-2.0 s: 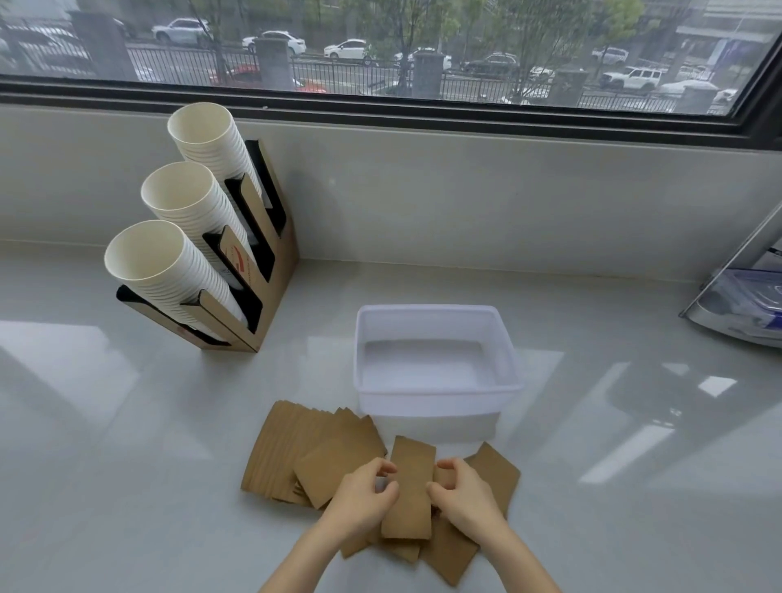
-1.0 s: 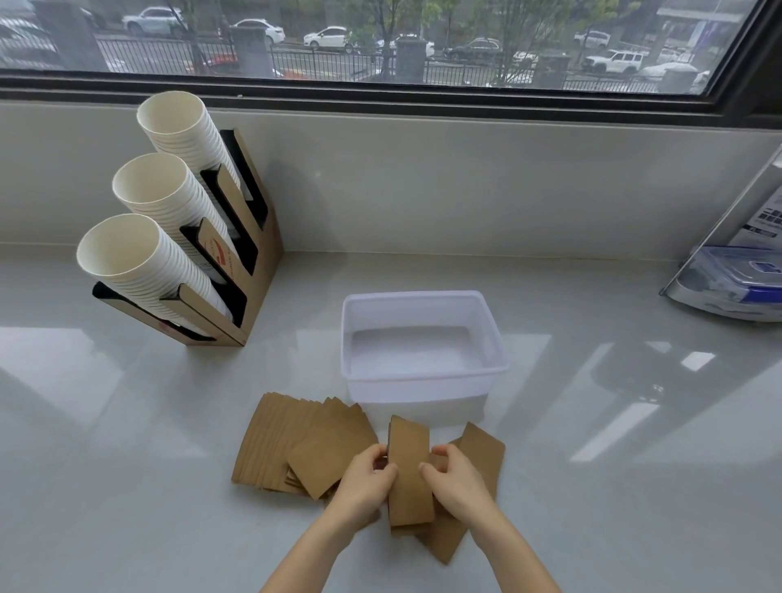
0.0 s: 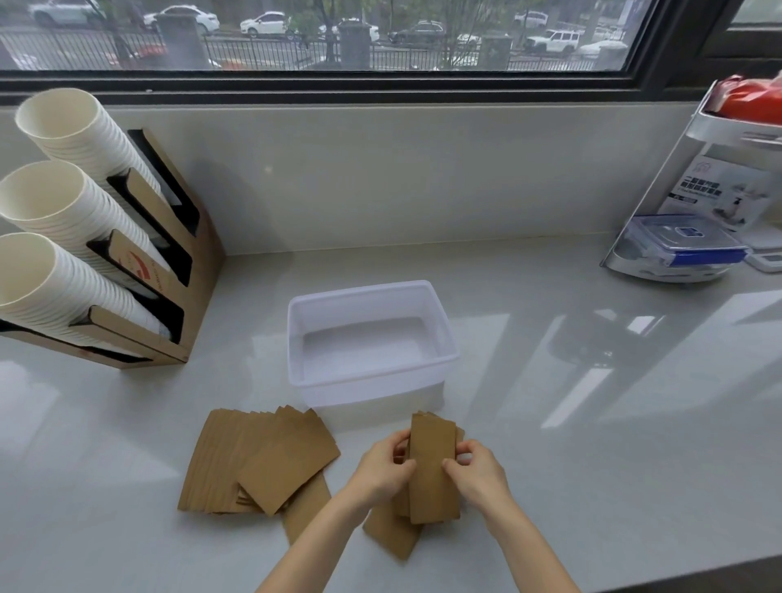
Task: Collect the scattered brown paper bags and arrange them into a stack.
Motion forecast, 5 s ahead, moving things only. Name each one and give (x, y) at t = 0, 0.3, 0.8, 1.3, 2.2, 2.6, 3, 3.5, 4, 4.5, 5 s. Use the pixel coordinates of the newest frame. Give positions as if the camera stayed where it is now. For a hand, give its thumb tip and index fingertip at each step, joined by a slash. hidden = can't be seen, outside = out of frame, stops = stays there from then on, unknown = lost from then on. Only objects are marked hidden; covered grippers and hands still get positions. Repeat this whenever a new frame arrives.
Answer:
stack of brown paper bags: (434, 468) (436, 463) (458, 448) (455, 448) (447, 449) (445, 454) (435, 458) (405, 457) (368, 455) (334, 457) (310, 461)
brown paper bag: (398, 516) (398, 516) (405, 496) (397, 499) (390, 480) (390, 482) (372, 474) hidden hidden hidden hidden
left hand: (412, 458)/(417, 425) (410, 454)/(421, 426) (416, 503)/(391, 462) (398, 478)/(390, 472) (395, 459)/(380, 435) (393, 475)/(376, 458) (377, 455)/(373, 455) (377, 453)/(398, 447) (354, 449)/(360, 441) (281, 432)/(287, 423) (232, 444)/(191, 432)
right hand: (444, 457)/(448, 450) (443, 448)/(458, 427) (465, 438)/(463, 425) (465, 439)/(461, 424) (455, 438)/(450, 424) (454, 442)/(451, 429) (442, 445)/(437, 431) (413, 441)/(408, 434) (372, 441)/(366, 438) (338, 448)/(332, 449) (314, 450)/(311, 448)

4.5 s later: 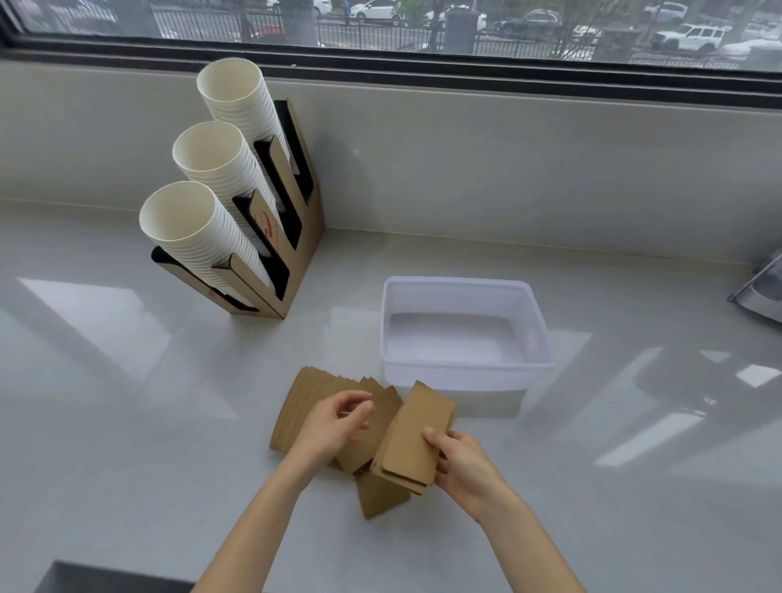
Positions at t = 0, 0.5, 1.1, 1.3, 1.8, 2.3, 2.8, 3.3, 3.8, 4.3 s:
stack of brown paper bags: (414, 437) (389, 434) (367, 424) (350, 421) (337, 421) (319, 417) (291, 415) (287, 426) (319, 429) (341, 426)
brown paper bag: (380, 490) (380, 490) (380, 490) (380, 490) (380, 490) (380, 490) (370, 461) (373, 449) (369, 423) hidden
left hand: (370, 400)/(374, 393) (320, 401)/(285, 382) (334, 393)/(290, 387) (344, 401)/(295, 387) (339, 409)/(304, 394) (336, 420)/(319, 398) (306, 411)/(292, 396) (300, 420)/(286, 405) (340, 427)/(327, 413) (353, 424)/(354, 406)
right hand: (420, 429)/(412, 428) (395, 425)/(390, 423) (369, 411)/(380, 410) (354, 406)/(373, 402) (334, 408)/(351, 409) (339, 408)/(334, 405) (350, 441)/(391, 402) (367, 449)/(395, 423) (378, 401)/(377, 396) (347, 410)/(383, 391)

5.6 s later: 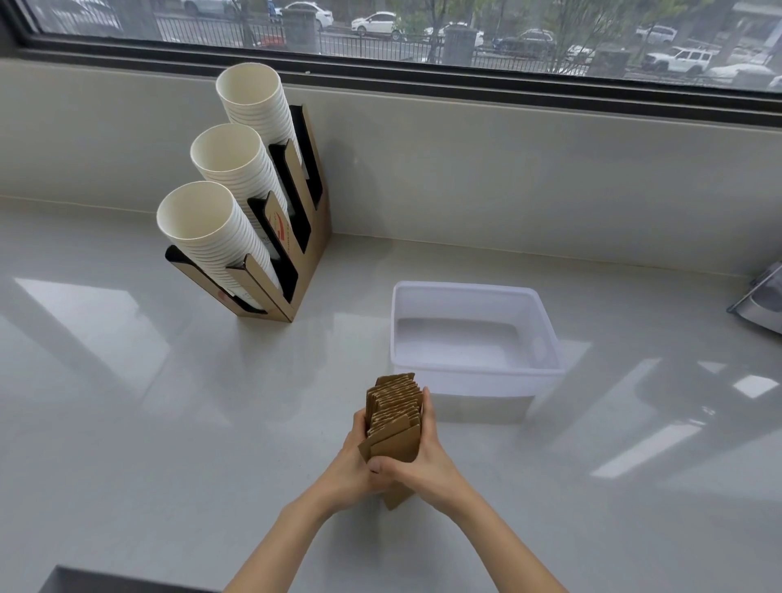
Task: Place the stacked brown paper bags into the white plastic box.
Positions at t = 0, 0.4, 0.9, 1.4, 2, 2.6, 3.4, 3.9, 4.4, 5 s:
stack of brown paper bags: (393, 430) (402, 429) (410, 428) (409, 425) (415, 426) (434, 390) (458, 296) (440, 321) (422, 338) (415, 340)
left hand: (416, 475)/(391, 406) (416, 464)/(401, 401) (424, 490)/(389, 386) (414, 472)/(399, 394) (401, 462)/(406, 403) (421, 420)/(417, 370) (451, 302)/(441, 291) (396, 307)/(387, 299) (394, 313)/(391, 306) (396, 312)/(393, 305)
right hand: (368, 467)/(421, 381) (375, 463)/(431, 380) (393, 473)/(418, 397) (400, 466)/(416, 392) (404, 470)/(416, 405) (426, 431)/(431, 384) (453, 293)/(443, 285) (434, 314)/(433, 321) (418, 327)/(420, 338) (413, 330)/(415, 334)

